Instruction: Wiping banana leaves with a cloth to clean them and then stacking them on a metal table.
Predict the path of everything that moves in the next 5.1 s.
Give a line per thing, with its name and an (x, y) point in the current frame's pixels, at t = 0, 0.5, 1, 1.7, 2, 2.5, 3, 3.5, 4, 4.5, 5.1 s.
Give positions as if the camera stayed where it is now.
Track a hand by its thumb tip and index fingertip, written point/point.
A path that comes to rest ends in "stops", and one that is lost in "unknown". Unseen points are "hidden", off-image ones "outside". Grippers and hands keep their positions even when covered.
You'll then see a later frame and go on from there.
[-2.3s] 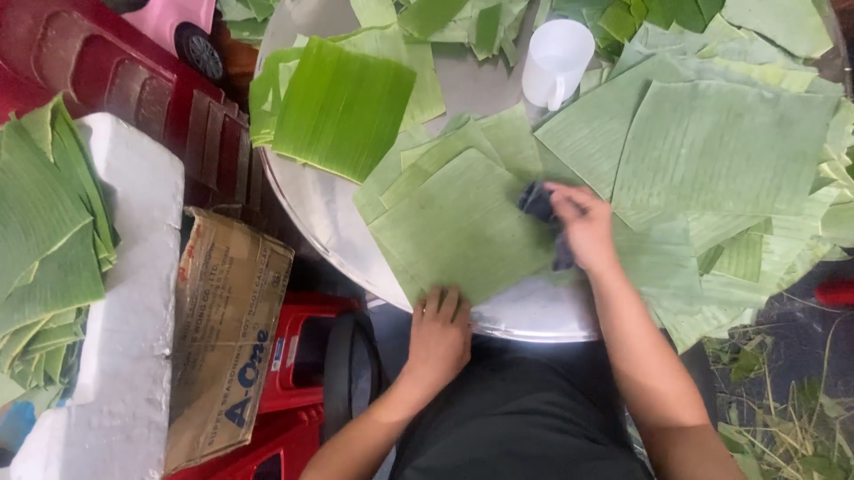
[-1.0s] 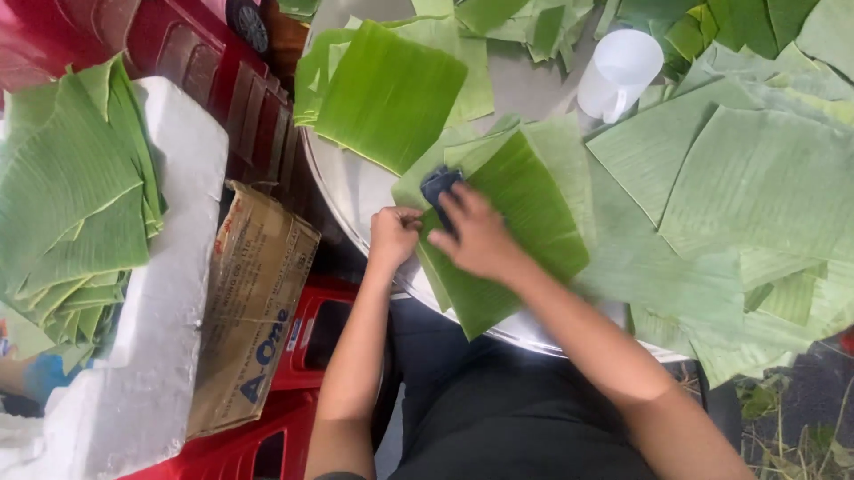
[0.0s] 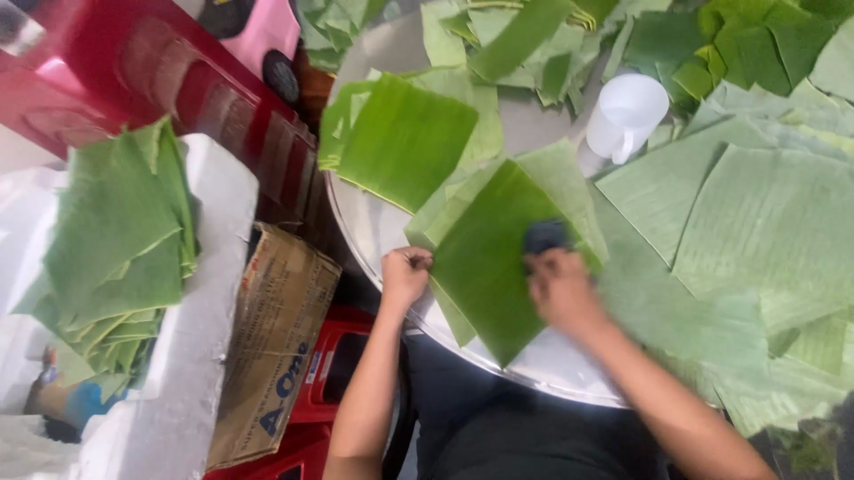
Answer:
dark blue cloth: (546, 240) (581, 230) (550, 228) (442, 228) (499, 294) (455, 233) (546, 182) (546, 196) (546, 249) (519, 291) (605, 293)
wide banana leaf piece: (494, 260) (429, 131) (412, 145) stops
ribbed banana leaf piece: hidden (502, 246) (502, 246) (502, 246) (502, 246) (513, 275) stops
left hand: (430, 262)/(435, 257) (336, 168)/(345, 161) (438, 248)/(434, 242) (427, 270)/(421, 237) (450, 253)/(428, 231) (469, 291)/(448, 250) (469, 291)/(446, 250) (468, 290)/(446, 248) (469, 289)/(448, 246) (467, 290)/(447, 249) (514, 363)/(521, 349)
right hand: (534, 283)/(528, 263) (569, 262)/(569, 253) (547, 231)/(546, 224) (462, 263)/(446, 254) (516, 330)/(502, 323) (467, 271)/(449, 249) (543, 196)/(535, 186) (544, 221)/(535, 210) (539, 280)/(531, 258) (508, 320)/(501, 299) (593, 309)/(587, 295)

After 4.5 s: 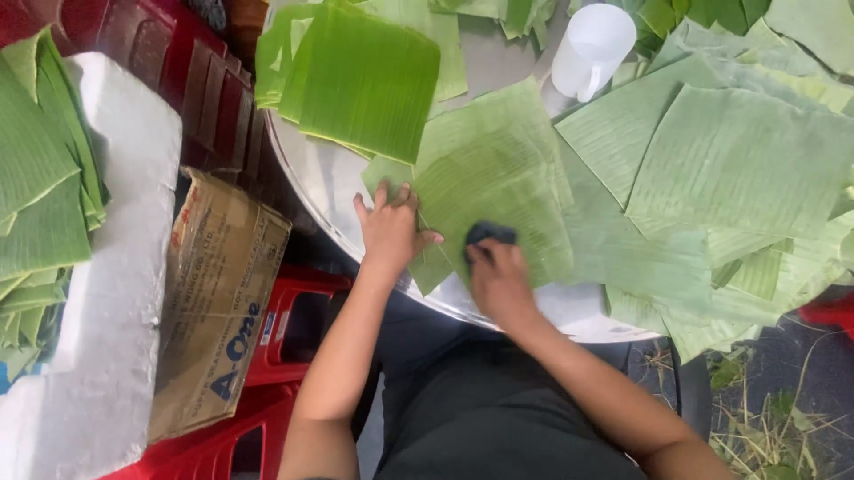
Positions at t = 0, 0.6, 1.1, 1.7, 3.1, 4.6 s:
dark blue cloth: (488, 239) (574, 237) (696, 266) (484, 207) (425, 194) (446, 157)
ribbed banana leaf piece: (490, 213) (487, 217) (512, 254) (512, 229) (496, 225) (496, 225)
left hand: (436, 239)/(414, 197) (486, 311)/(492, 296) (422, 256)/(446, 253) (434, 199)/(409, 161) (412, 228)/(401, 211) (388, 218)/(394, 199)
right hand: (478, 269)/(471, 248) (562, 254)/(557, 240) (741, 253)/(695, 253) (483, 207)/(473, 195) (433, 204)/(420, 198) (442, 186)/(430, 171)

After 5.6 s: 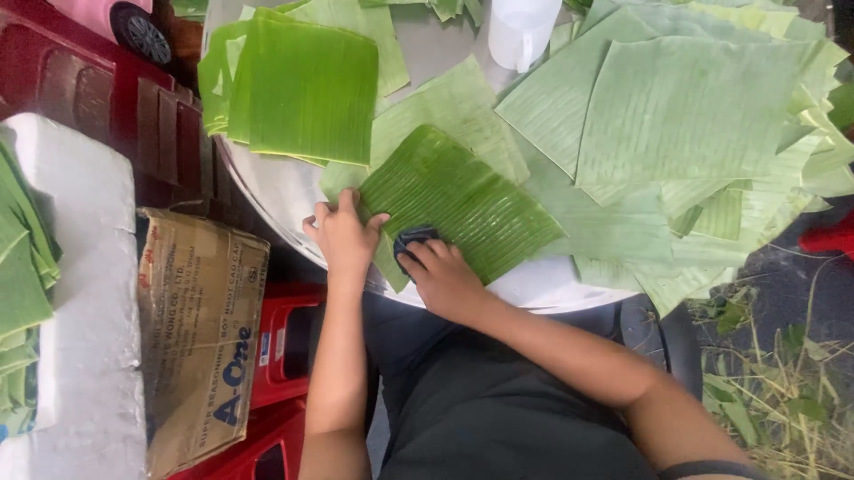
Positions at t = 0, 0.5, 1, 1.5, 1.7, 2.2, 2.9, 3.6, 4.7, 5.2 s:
dark blue cloth: (415, 244) (547, 200) (548, 207) (526, 214) (458, 222) (390, 190) (421, 239) (395, 182) (431, 182) (490, 185)
ribbed banana leaf piece: (456, 211) (450, 216) (320, 85) (300, 80) stops
glossy ribbed banana leaf piece: hidden (449, 136) (449, 136) (437, 179) (459, 217) (470, 217) stops
left hand: (385, 221)/(357, 200) (387, 220)/(365, 188) (235, 119)/(206, 104) (433, 284)/(414, 242) (450, 306)/(435, 267) (415, 265)/(360, 189) (414, 269)/(378, 189) (418, 266)/(362, 189) (413, 261)/(390, 209) (414, 263)/(391, 209)
right hand: (418, 278)/(398, 256) (540, 226)/(532, 207) (545, 230)/(536, 213) (537, 221)/(519, 205) (471, 235)/(451, 220) (400, 216)/(393, 213) (434, 269)/(432, 266) (405, 215)/(387, 194) (435, 212)/(425, 198) (485, 212)/(472, 195)

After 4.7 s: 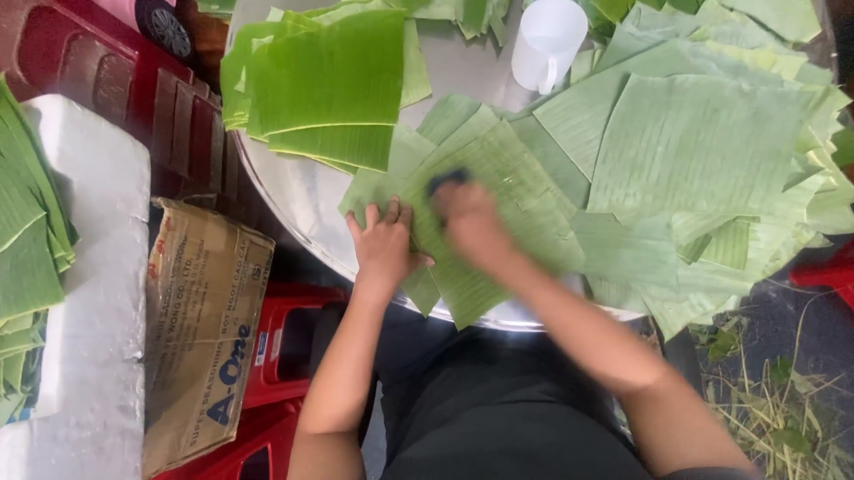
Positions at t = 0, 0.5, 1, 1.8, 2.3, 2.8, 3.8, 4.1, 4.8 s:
dark blue cloth: (447, 185) (507, 192) (554, 221) (558, 216) (626, 245) (382, 213) (464, 247) (470, 218) (416, 187)
glossy ribbed banana leaf piece: (491, 224) (491, 224) (491, 224) (483, 232) (476, 205) (481, 202) (474, 198) stops
left hand: (426, 262)/(407, 209) (428, 264)/(408, 208) (427, 264)/(409, 213) (415, 275)/(440, 259) (362, 195)/(367, 203) (366, 208)/(367, 204) (368, 208)/(368, 206) (391, 216)/(367, 203) (394, 226)/(373, 206)
right hand: (449, 215)/(440, 201) (500, 219)/(488, 201) (542, 247)/(542, 224) (548, 243)/(542, 231) (642, 229)/(634, 211) (390, 223)/(375, 210) (474, 277)/(453, 260) (475, 232)/(461, 216) (423, 224)/(410, 210)

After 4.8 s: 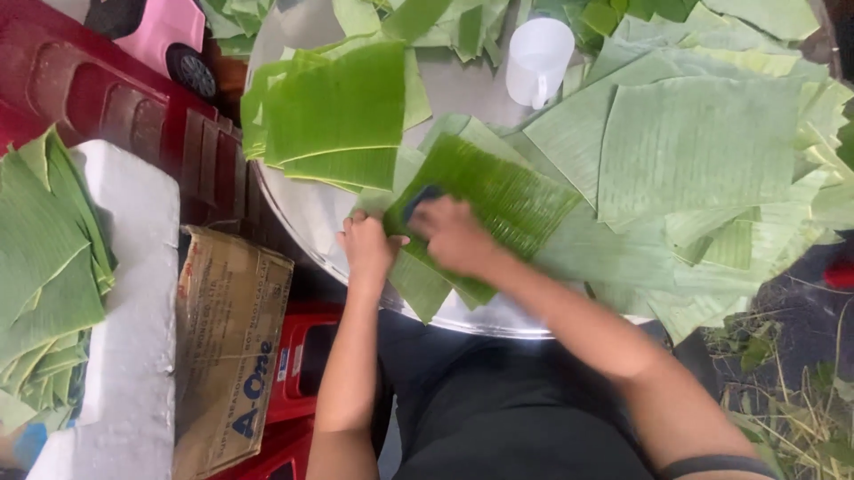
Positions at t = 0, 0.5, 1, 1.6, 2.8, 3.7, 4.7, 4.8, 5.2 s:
dark blue cloth: (423, 205) (540, 169) (540, 205) (547, 216) (390, 200) (395, 199) (495, 155) (466, 174) (496, 202)
glossy ribbed banana leaf piece: (483, 213) (483, 213) (467, 215) (381, 105) (341, 117) stops
left hand: (403, 244)/(382, 225) (405, 242)/(382, 222) (406, 241)/(385, 215) (277, 108)/(279, 106) (377, 225)/(377, 214) (401, 266)/(386, 233) (407, 271)/(384, 232) stops
right hand: (431, 240)/(418, 228) (530, 198)/(522, 183) (542, 241)/(532, 213) (553, 245)/(541, 232) (402, 216)/(382, 211) (398, 239)/(386, 214) (492, 178)/(485, 160) (465, 196)/(459, 183) (494, 228)/(486, 209)

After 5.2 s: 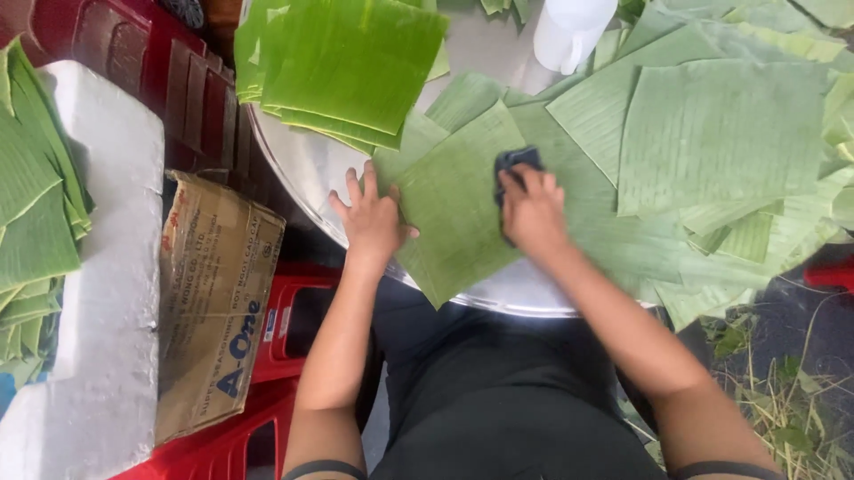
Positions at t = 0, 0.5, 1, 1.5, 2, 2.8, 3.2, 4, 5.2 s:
dark blue cloth: (515, 172) (450, 230) (563, 210) (602, 239) (581, 223) (486, 109) (415, 181) (570, 186) (577, 195)
rectangular banana leaf piece: (467, 204) (467, 204) (475, 203) (482, 211) (471, 194) (463, 201) (476, 203) (462, 201) (351, 52)
pale banana leaf piece: (406, 144) (406, 144) (406, 144) (406, 144) (406, 144) (406, 144) (406, 144) (406, 144) (433, 216)
left hand: (415, 237)/(394, 191) (413, 236)/(409, 214) (467, 303)/(463, 277) (440, 293)/(446, 286) (370, 180)/(380, 173) (369, 200)/(375, 193) (364, 203)/(373, 194) (363, 199)/(375, 191) (355, 200)/(359, 199)
right hand: (510, 200)/(503, 179) (443, 263)/(434, 241) (548, 227)/(550, 208) (613, 226)/(613, 209) (583, 213)/(579, 186) (483, 146)/(470, 126) (425, 218)/(410, 194) (565, 216)/(560, 190) (573, 218)/(567, 195)

